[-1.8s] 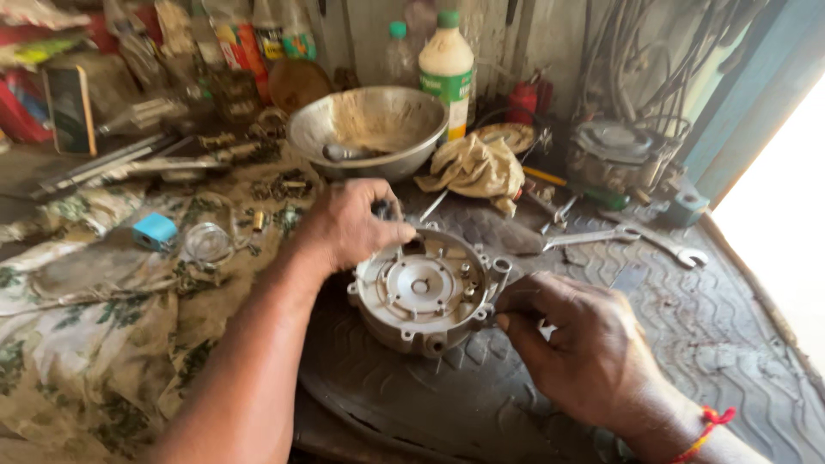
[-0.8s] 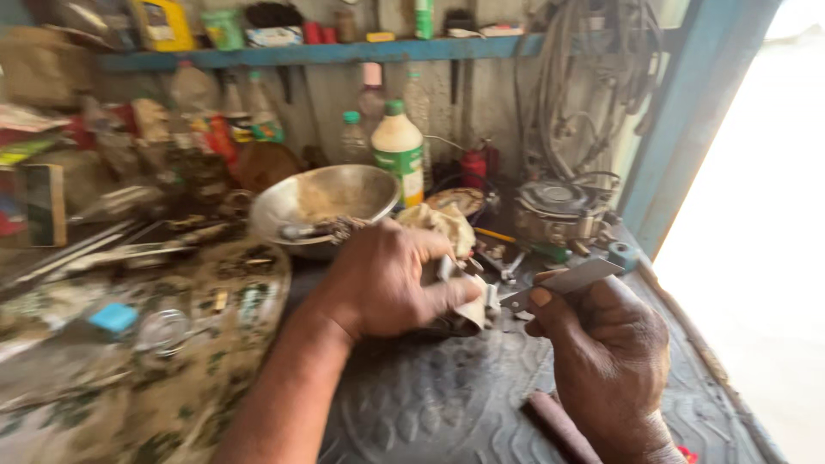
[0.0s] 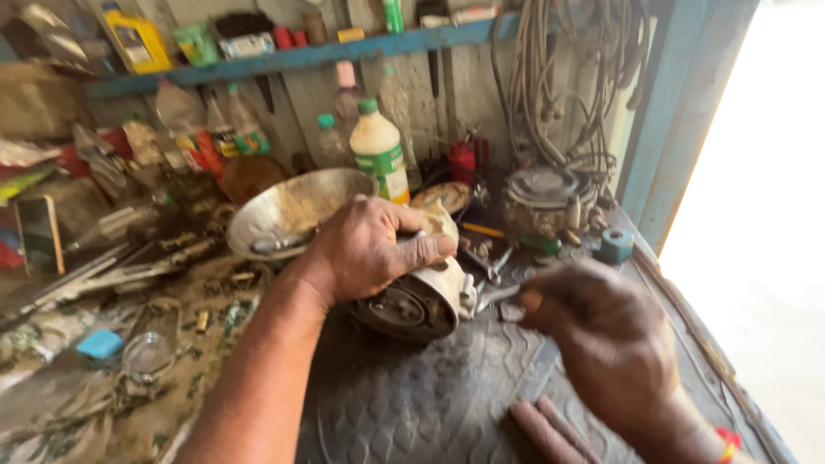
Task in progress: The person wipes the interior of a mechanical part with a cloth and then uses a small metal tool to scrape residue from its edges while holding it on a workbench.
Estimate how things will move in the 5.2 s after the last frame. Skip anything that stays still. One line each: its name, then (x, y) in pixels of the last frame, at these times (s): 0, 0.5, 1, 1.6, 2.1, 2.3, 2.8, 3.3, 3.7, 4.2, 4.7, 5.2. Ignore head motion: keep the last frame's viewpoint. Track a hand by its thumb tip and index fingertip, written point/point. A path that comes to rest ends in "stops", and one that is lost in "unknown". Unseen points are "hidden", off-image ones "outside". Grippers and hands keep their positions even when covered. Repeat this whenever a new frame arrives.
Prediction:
flat metal scraper blade: (531, 304) (517, 292) (519, 292) (516, 292) (508, 282) (504, 282) (497, 291) (514, 305) (522, 310) (527, 312) (514, 303) (498, 300)
left hand: (451, 249)/(433, 258) (450, 228)/(436, 228) (448, 229)/(425, 232) (446, 230)/(429, 232) (443, 238)/(431, 235) (445, 237)/(433, 236) (445, 233)/(432, 236) (446, 235)/(426, 240) (446, 231)/(428, 234) (445, 232)/(429, 236) (442, 235)/(427, 242) (450, 236)/(429, 243)
right hand: (528, 301)/(523, 289) (497, 304)/(495, 290) (498, 302)/(500, 287) (501, 292)/(508, 280) (505, 282)/(503, 276) (503, 286)/(503, 279) (495, 293)/(504, 283) (504, 304)/(505, 290) (498, 314)/(502, 298) (507, 319)/(506, 303) (502, 310)/(507, 295) (496, 305)/(500, 289)

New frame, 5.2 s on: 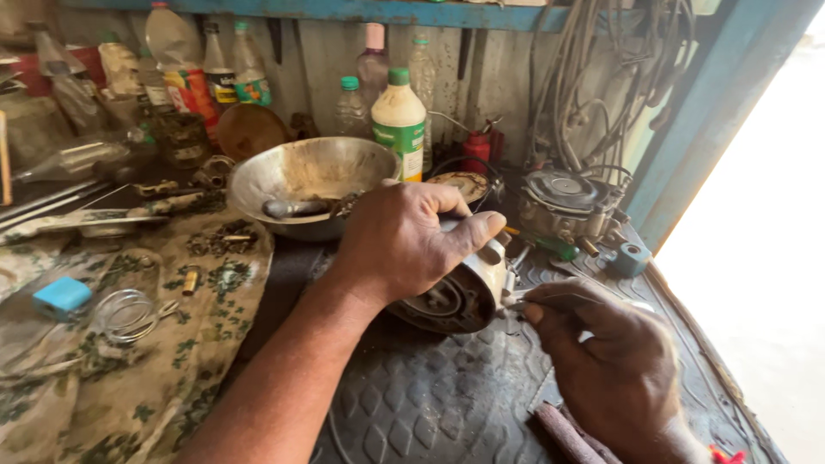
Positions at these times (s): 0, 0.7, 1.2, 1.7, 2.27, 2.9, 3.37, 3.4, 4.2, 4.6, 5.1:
round metal housing: (449, 282) (449, 287) (449, 287) (449, 288) (456, 292) (455, 292) (463, 295) (462, 296) (472, 294) (469, 296) (459, 294)
flat metal scraper blade: (535, 305) (548, 308) (588, 316) (569, 314) (554, 312) (532, 357) (542, 338) (547, 339) (545, 348) (543, 339) (532, 312)
left hand: (501, 230)/(466, 235) (501, 231)/(467, 237) (498, 229)/(467, 232) (501, 231)/(469, 229) (510, 232)/(477, 234) (509, 232)/(475, 244) (515, 240)/(480, 249) (516, 242)/(480, 250) (515, 250)/(489, 243) (505, 253)/(485, 246) (488, 246)/(474, 245)
right hand: (534, 310)/(537, 294) (531, 316)/(534, 303) (565, 308)/(558, 291) (584, 334)/(561, 293) (565, 322)/(554, 290) (518, 327)/(526, 314) (528, 317)/(533, 307) (530, 317)/(535, 307) (535, 325)/(533, 309) (541, 322)/(535, 300) (548, 314)/(543, 305)

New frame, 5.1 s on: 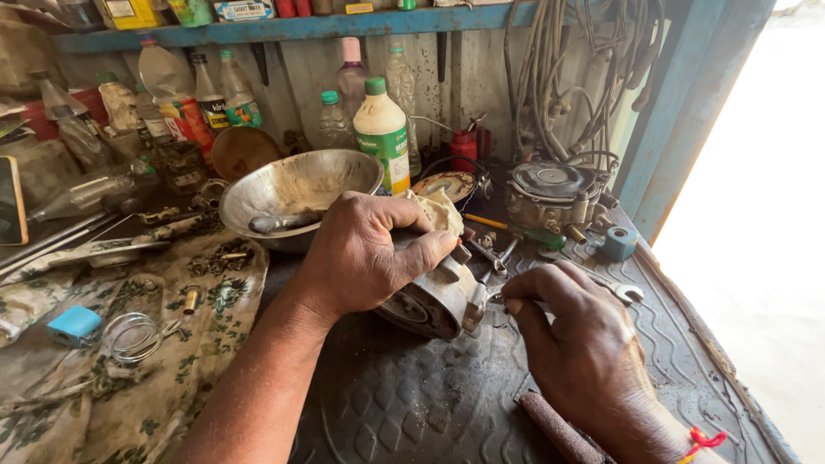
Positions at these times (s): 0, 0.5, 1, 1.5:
flat metal scraper blade: (505, 300) (489, 302) (490, 321) (487, 301)
right hand: (520, 301)/(516, 293) (503, 304)/(502, 300) (497, 316)/(496, 309) (496, 306)/(496, 301)

